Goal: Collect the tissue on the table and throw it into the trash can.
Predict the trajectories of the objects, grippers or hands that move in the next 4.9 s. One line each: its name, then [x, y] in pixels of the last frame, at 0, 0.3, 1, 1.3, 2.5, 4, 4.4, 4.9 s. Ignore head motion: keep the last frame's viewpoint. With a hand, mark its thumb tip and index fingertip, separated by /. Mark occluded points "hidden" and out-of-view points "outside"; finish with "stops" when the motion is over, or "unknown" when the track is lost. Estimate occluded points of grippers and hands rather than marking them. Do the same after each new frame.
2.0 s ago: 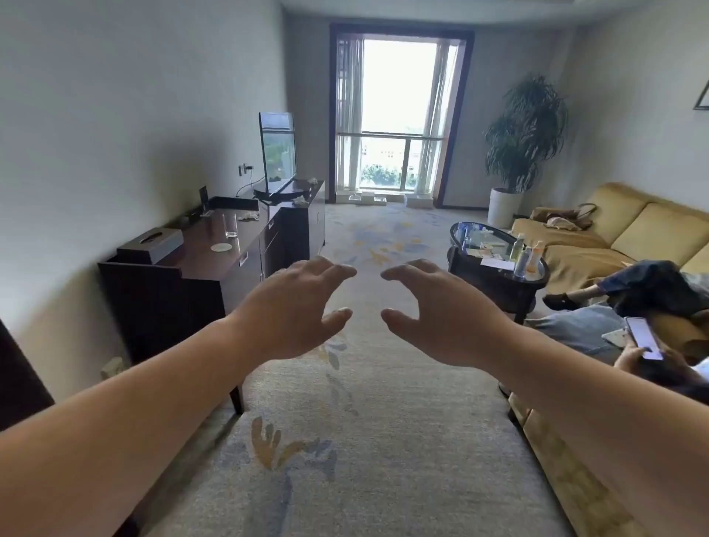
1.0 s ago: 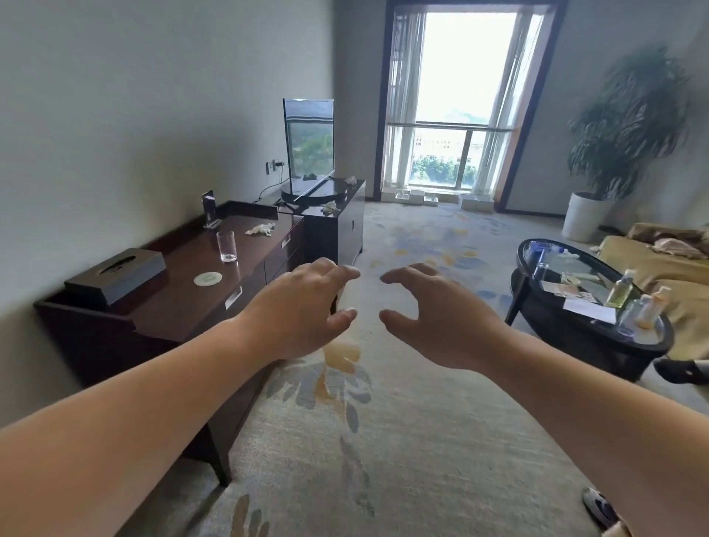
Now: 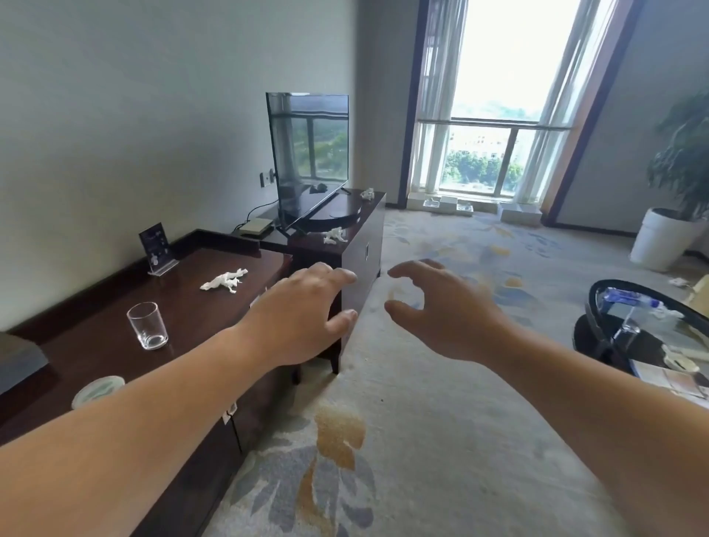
crumpled white tissue: [219, 281] [219, 281] [219, 281] [219, 281] [219, 281] [235, 278] [233, 256] [224, 248]
left hand: [357, 307]/[358, 267] [354, 259]/[355, 234] [333, 209]/[332, 197] [317, 196]/[313, 186] [222, 230]/[209, 228] [224, 280]/[227, 275] [222, 252]/[228, 252] [221, 243]/[223, 242]
right hand: [384, 295]/[386, 261] [369, 250]/[370, 227] [346, 200]/[344, 189] [330, 186]/[325, 178] [233, 221]/[222, 219] [240, 249]/[231, 249] [240, 229]/[230, 229] [240, 222]/[229, 222]

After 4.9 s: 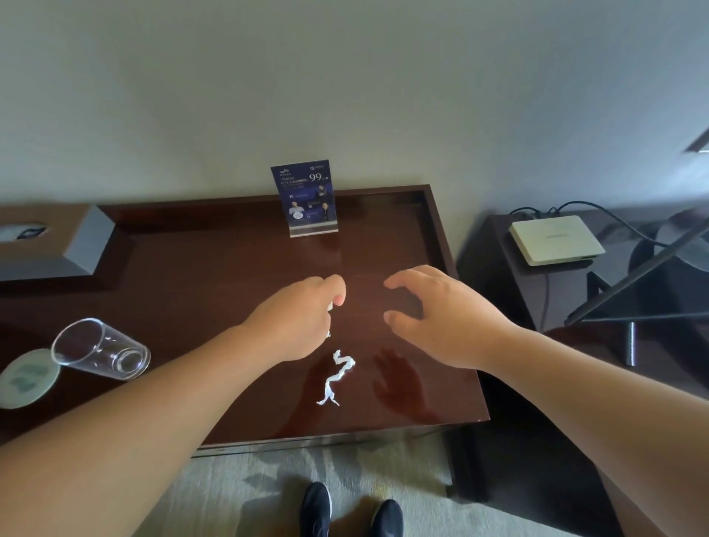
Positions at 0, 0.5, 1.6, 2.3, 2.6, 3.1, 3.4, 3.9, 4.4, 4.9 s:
thin twisted white tissue: [336, 376] [336, 376] [347, 345] [450, 339] hidden hidden hidden hidden hidden hidden
left hand: [319, 304]/[336, 299] [324, 316]/[300, 333] [309, 310]/[322, 308] [401, 296]/[382, 308] [477, 335]/[459, 344] outside outside outside outside [682, 489]/[674, 437]
right hand: [380, 308]/[379, 273] [327, 383]/[327, 344] [350, 338]/[348, 343] [428, 322]/[432, 345] [564, 383]/[518, 372] outside outside outside outside outside

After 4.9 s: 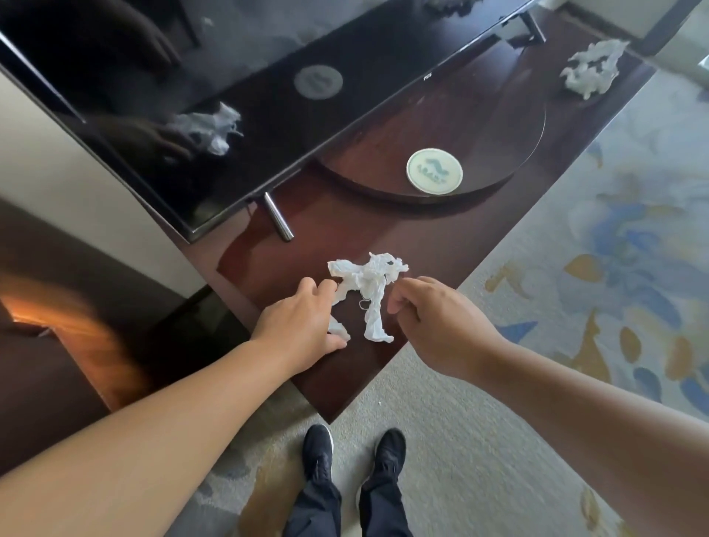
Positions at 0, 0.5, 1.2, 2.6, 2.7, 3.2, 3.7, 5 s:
ragged white tissue: [367, 286] [365, 280] [367, 273] [423, 276] [427, 274] [451, 247] [493, 218] outside
left hand: [348, 334]/[333, 289] [324, 292]/[321, 287] [317, 296]/[322, 297] [364, 260]/[382, 242] [365, 264]/[388, 240] [376, 253]/[374, 246] [416, 193]/[410, 199] outside
right hand: [408, 297]/[394, 312] [389, 295]/[383, 282] [372, 310]/[382, 307] [436, 246]/[426, 245] [440, 245]/[429, 245] [438, 247]/[446, 230] [532, 212]/[479, 183] outside

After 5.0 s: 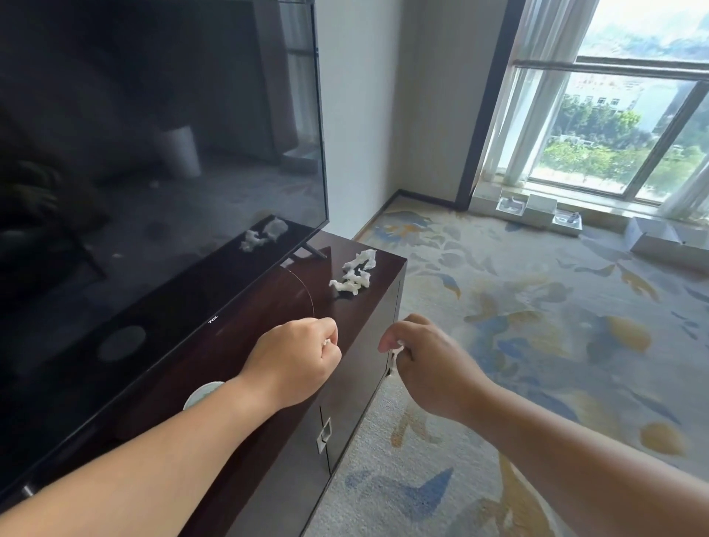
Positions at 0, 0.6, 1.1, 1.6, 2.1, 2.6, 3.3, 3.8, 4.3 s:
ragged white tissue: [397, 348] [395, 269] [394, 232] hidden hidden hidden hidden hidden hidden
left hand: [328, 338]/[324, 350] [334, 252]/[334, 259] [340, 240]/[343, 240] [354, 257]/[349, 252] [362, 282]/[345, 278] [338, 276]/[337, 274] [354, 281]/[356, 270] [342, 264]/[350, 256] [356, 281]/[352, 278]
right hand: [407, 342]/[376, 346] [392, 252]/[379, 260] [389, 230]/[382, 235] [391, 229]/[386, 235] [388, 242]/[384, 248] [377, 239]/[374, 245] [376, 239]/[371, 243] [369, 234]/[363, 238] [372, 241]/[365, 242]

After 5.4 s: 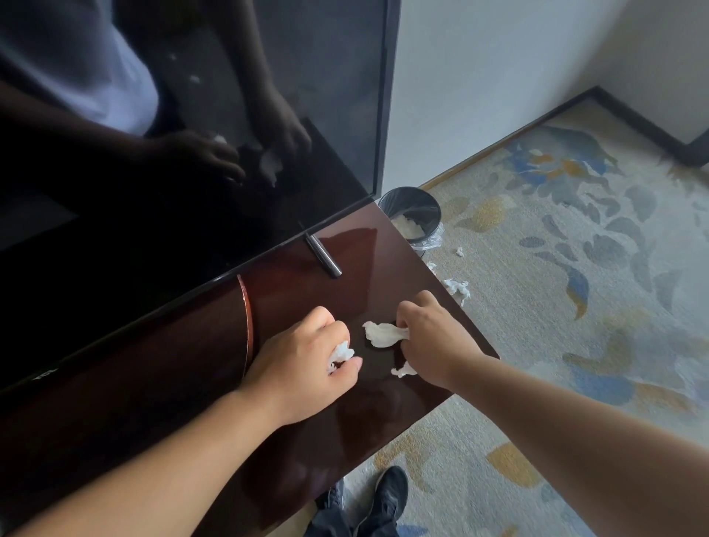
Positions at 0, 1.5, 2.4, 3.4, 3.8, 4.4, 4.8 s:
crumpled white tissue: [341, 354] [532, 325] outside outside [705, 0] [515, 50] [461, 97]
curved white tissue strip: [387, 335] [644, 337] hidden hidden [686, 28] [529, 65] [471, 107]
left hand: [355, 358]/[338, 354] [539, 317]/[532, 327] outside outside [704, 3]/outside [505, 66]/[506, 51] [465, 103]/[449, 98]
right hand: [411, 331]/[401, 329] [659, 362]/[677, 362] outside outside outside [568, 26]/[538, 29] [493, 78]/[468, 80]

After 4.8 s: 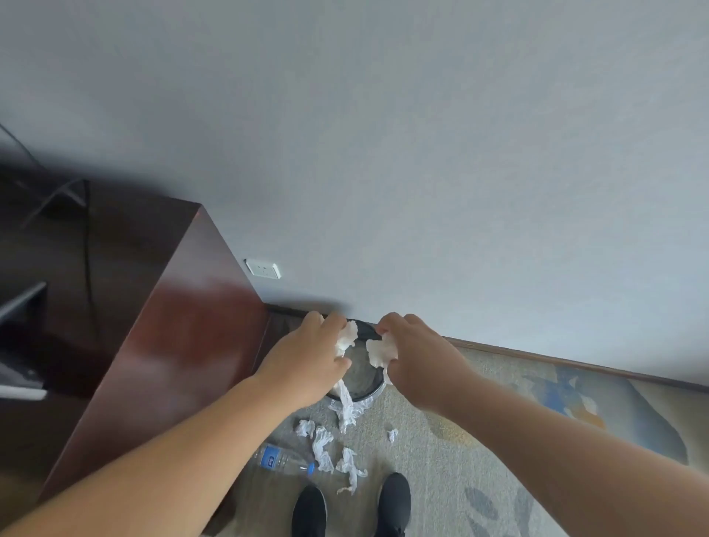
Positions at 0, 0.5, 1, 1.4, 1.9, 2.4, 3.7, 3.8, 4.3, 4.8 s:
curved white tissue strip: [380, 351] [374, 334] hidden hidden hidden hidden hidden hidden hidden hidden
small white tissue wad: [305, 427] [305, 427] [305, 427] [305, 427] [305, 427] [305, 427] [305, 427] [306, 429] [311, 434] [336, 422]
left hand: [344, 349]/[340, 324] [353, 343]/[346, 311] [364, 350]/[351, 319] [362, 362]/[349, 328] [338, 427]/[333, 389] [339, 469]/[333, 432] [319, 435]/[314, 415] [320, 435]/[315, 417] [301, 434]/[304, 426] [331, 425]/[336, 416]
right hand: [400, 351]/[375, 323] [376, 340]/[370, 306] [390, 345]/[386, 313] [389, 363]/[384, 330] [367, 435]/[368, 398] [364, 479]/[366, 442] [349, 447]/[348, 428] [350, 447]/[350, 428] stops

